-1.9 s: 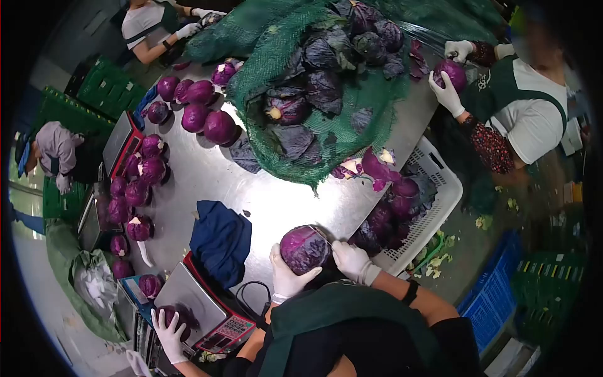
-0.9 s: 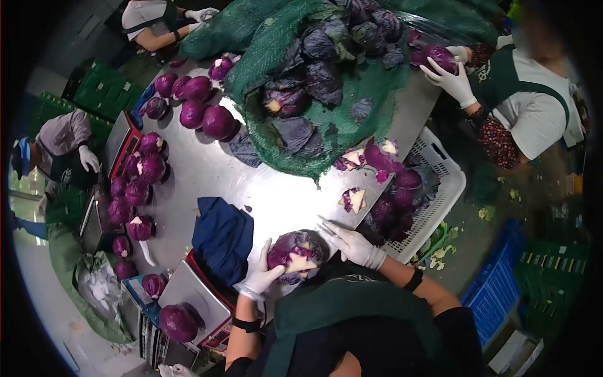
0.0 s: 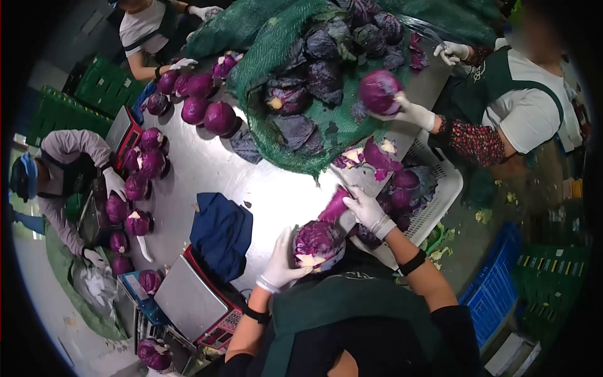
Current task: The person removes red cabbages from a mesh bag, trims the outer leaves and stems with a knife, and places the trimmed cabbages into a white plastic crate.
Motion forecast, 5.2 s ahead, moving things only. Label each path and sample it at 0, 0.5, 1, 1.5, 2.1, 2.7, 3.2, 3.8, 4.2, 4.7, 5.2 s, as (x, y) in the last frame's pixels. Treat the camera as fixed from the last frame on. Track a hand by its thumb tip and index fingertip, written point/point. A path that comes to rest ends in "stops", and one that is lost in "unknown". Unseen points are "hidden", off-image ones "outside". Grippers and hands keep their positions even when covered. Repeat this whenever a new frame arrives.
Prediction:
knife: (343, 183) (339, 193) (335, 204) (331, 216) (340, 199) (372, 195) (357, 193) (316, 214) (328, 227) (336, 200) (384, 182)
large red cabbage: (318, 246) (325, 236) (324, 236) (338, 226) (342, 228) (330, 231) (313, 222) (301, 235) (306, 237) (311, 215) (289, 221)
left hand: (308, 263)/(291, 228) (333, 243)/(302, 223) (310, 237)/(298, 227) (352, 239)/(322, 208) (353, 234)/(325, 208) (334, 242)/(307, 219) (298, 206)/(300, 198) (314, 247)/(276, 224) (315, 253)/(278, 227) (320, 232)/(284, 211) (291, 230)/(295, 209)
right hand: (347, 199)/(349, 196) (343, 242)/(347, 220) (376, 215)/(378, 196) (348, 233)/(355, 206) (356, 215)/(355, 202) (354, 217)/(370, 187) (349, 219)/(356, 196) (319, 250)/(322, 231) (333, 238)/(335, 226) (331, 225)/(338, 206) (376, 204)/(384, 187)

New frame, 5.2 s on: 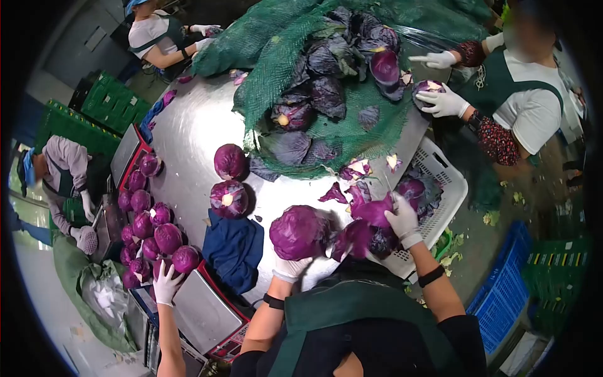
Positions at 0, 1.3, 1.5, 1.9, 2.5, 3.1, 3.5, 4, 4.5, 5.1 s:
knife: (390, 191) (413, 174) (403, 187) (404, 185) (335, 106) (318, 141) (352, 154) (344, 212) (338, 231) (349, 207)
large red cabbage: (300, 233) (283, 218) (245, 194) (166, 212) stops
red cabbage: (293, 114) (293, 114) (293, 114) (293, 114) (293, 114) (296, 125) (320, 169) (319, 238) (323, 232) (328, 240)
red cabbage: (229, 199) (229, 199) (210, 199) (151, 191) stops
red cabbage: (230, 161) (230, 161) (230, 161) (230, 161) (165, 171) (173, 142) stops
left hand: (302, 241)/(305, 221) (283, 222)/(284, 202) (228, 209)/(242, 190) (184, 192)/(202, 181) (176, 168)/(176, 169) (294, 134)/(278, 120) (294, 184)/(283, 168) (327, 261)/(295, 226) (333, 240)/(299, 221) (333, 247)/(314, 216)
right hand: (383, 213)/(390, 196) (410, 193)/(412, 180) (401, 210)/(400, 203) (401, 208)/(401, 201) (337, 126)/(334, 114) (303, 127)/(310, 123) (340, 181)/(341, 154) (357, 232)/(350, 214) (352, 251)/(353, 248) (353, 217)/(350, 195)

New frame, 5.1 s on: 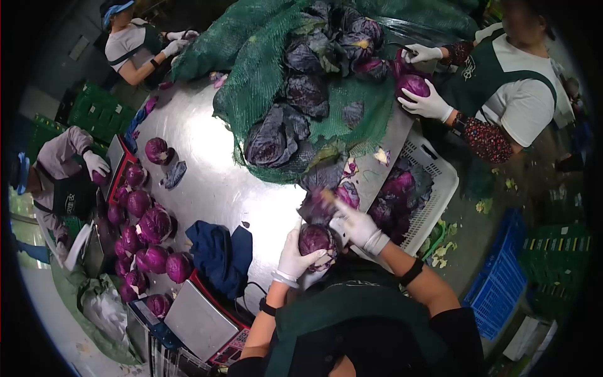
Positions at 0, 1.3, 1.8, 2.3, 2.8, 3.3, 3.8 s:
knife: (335, 209) (314, 231) (330, 215) (307, 220) (307, 223) (334, 213) (346, 203)
red cabbage: (317, 244) (310, 247) (303, 254) (298, 250) (297, 247) (304, 251) (301, 261)
left hand: (322, 251)/(300, 220) (312, 255)/(287, 231) (304, 268)/(282, 242) (307, 263)/(275, 234) (306, 256)/(276, 232) (306, 268)/(284, 243) (311, 276)/(284, 242)
right hand: (341, 219)/(336, 197) (322, 243)/(319, 220) (328, 237)/(326, 204) (321, 237)/(317, 222) (317, 233)/(315, 216) (328, 233)/(334, 211) (346, 222)/(348, 208)

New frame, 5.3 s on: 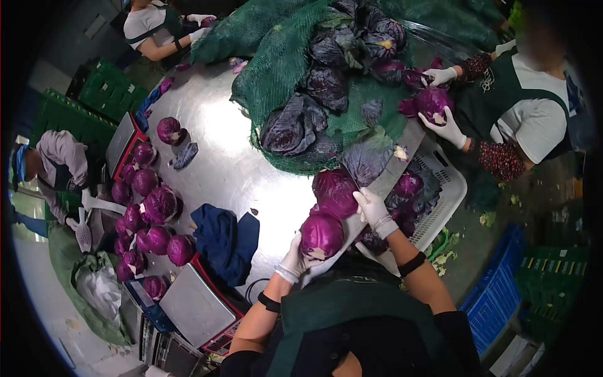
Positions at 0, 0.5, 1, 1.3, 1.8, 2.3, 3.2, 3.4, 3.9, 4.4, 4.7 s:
knife: (352, 179) (318, 234) (338, 209) (363, 208) (364, 191) (372, 169) (357, 188) (353, 193) (384, 194) (362, 208) (344, 204)
red cabbage: (321, 235) (312, 237) (291, 225) (219, 210) (183, 159) stops
red cabbage: (291, 126) (291, 126) (291, 126) (291, 126) (291, 126) (291, 126) (324, 171) (328, 201) (333, 201) (324, 215) (324, 214)
red cabbage: (432, 104) (432, 104) (432, 104) (432, 104) (285, 172) (179, 203) (183, 210) stops
left hand: (296, 230)/(312, 230) (301, 244)/(292, 217) (285, 225)/(304, 215) (209, 226)/(231, 205) (295, 178)/(269, 161) (197, 220)/(212, 192) (289, 183)/(287, 166) (321, 212)/(316, 195) (354, 219)/(343, 191) (339, 232)/(308, 196) (337, 227)/(309, 193)
right hand: (352, 194)/(355, 199) (332, 245)/(333, 228) (338, 234)/(337, 205) (357, 226)/(356, 217) (356, 196)/(353, 185) (368, 185)/(363, 173) (343, 183)/(337, 160) (345, 215)/(352, 181) (369, 201)/(373, 194) (372, 228)/(372, 212) (349, 219)/(349, 214)

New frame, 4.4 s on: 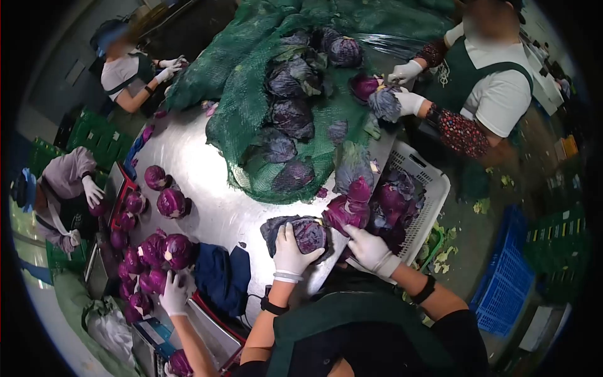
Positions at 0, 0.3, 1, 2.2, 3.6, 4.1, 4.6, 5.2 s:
knife: (337, 226) (323, 224) hidden (331, 231) (324, 190) (332, 219) (338, 208) (364, 212)
red cabbage: (303, 238) (304, 237) (305, 247) (311, 238) (316, 230) (319, 252) (318, 257) (226, 268)
left hand: (320, 251)/(286, 223) (317, 247)/(287, 220) (286, 253)/(271, 238) (316, 243)/(295, 226) (319, 223)/(309, 204) (303, 247)/(301, 232) (317, 274)/(302, 241) (216, 271)/(225, 255)
right hand: (350, 242)/(348, 227) (329, 238)/(329, 233) (334, 251)/(325, 229) (339, 250)/(334, 240) (330, 202)/(332, 198) (337, 232)/(335, 235) (343, 221)/(345, 222) (370, 232)/(370, 219)

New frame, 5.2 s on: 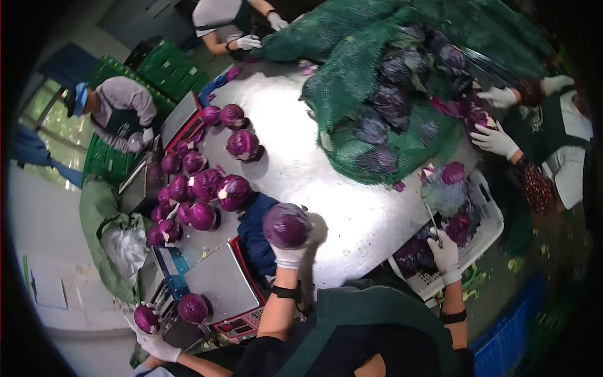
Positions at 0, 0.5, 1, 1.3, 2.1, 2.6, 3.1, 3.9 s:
knife: (432, 221) (414, 175) (392, 133) (378, 110) (381, 107) (407, 217) (415, 235) hidden
red cabbage: (286, 226) (185, 235) (175, 240) hidden hidden hidden hidden hidden
red cabbage: (391, 106) (391, 106) (391, 106) (391, 106) (391, 103) (399, 171) (383, 194) (364, 229)
left hand: (270, 225)/(285, 213) (182, 241)/(190, 231) (353, 148)/(358, 147) (346, 147)/(350, 148) (339, 153)/(345, 155) (402, 177)/(390, 147) (378, 218)/(358, 195) (366, 247)/(353, 214)
right hand: (430, 242)/(435, 230) (417, 234)/(418, 223) (400, 130)/(402, 114) (379, 126)/(383, 124) (387, 123)/(389, 118) (411, 227)/(414, 221) (410, 211)/(420, 199) (436, 209)/(441, 201)

